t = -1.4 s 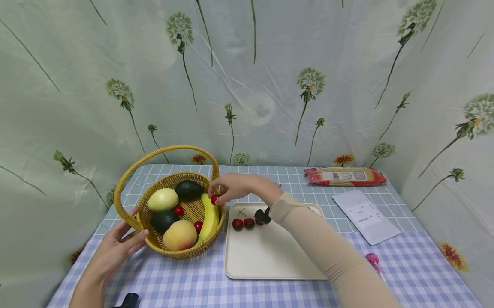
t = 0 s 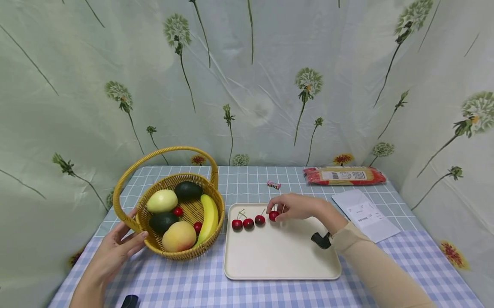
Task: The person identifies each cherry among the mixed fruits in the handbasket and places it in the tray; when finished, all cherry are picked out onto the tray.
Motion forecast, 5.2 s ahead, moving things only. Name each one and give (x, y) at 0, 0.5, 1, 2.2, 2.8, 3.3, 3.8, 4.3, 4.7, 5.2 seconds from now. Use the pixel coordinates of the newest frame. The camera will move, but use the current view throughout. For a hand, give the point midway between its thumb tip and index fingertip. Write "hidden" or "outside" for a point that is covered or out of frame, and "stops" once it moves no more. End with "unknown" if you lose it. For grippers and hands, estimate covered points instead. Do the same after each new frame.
right hand: (270, 219) (270, 224) (271, 224) (272, 221) (266, 213) (220, 210) (177, 215) (174, 215) (170, 217) (175, 220)

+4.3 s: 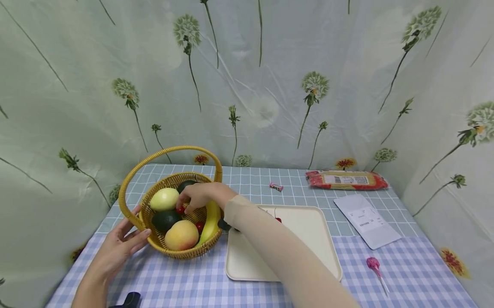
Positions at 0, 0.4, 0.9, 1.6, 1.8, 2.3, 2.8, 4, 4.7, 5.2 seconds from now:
red cherry: (180, 210) (180, 210) (183, 213) (190, 211) (192, 211) (198, 210) (220, 202) (282, 206) (290, 221) (291, 221)
right hand: (177, 214) (173, 215) (178, 219) (189, 225) (191, 224) (195, 215) (216, 207) (276, 211) (286, 225) (286, 225)

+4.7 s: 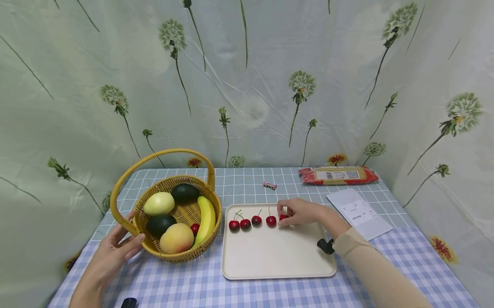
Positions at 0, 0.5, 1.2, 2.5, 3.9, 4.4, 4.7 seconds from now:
right hand: (279, 223) (279, 223) (284, 222) (204, 217) (185, 226) (191, 230) (191, 229)

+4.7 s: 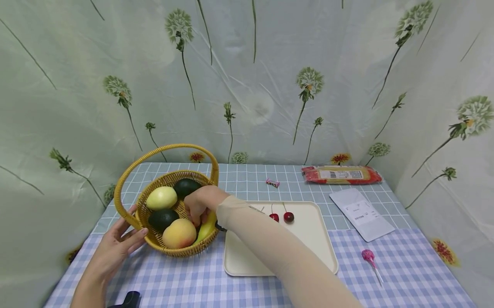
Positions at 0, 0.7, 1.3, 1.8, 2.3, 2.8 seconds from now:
red cherry: hidden (202, 210) (245, 191) (282, 196) (301, 209) (301, 217)
right hand: (194, 225) (198, 209) (242, 190) (281, 195) (299, 210) (299, 217)

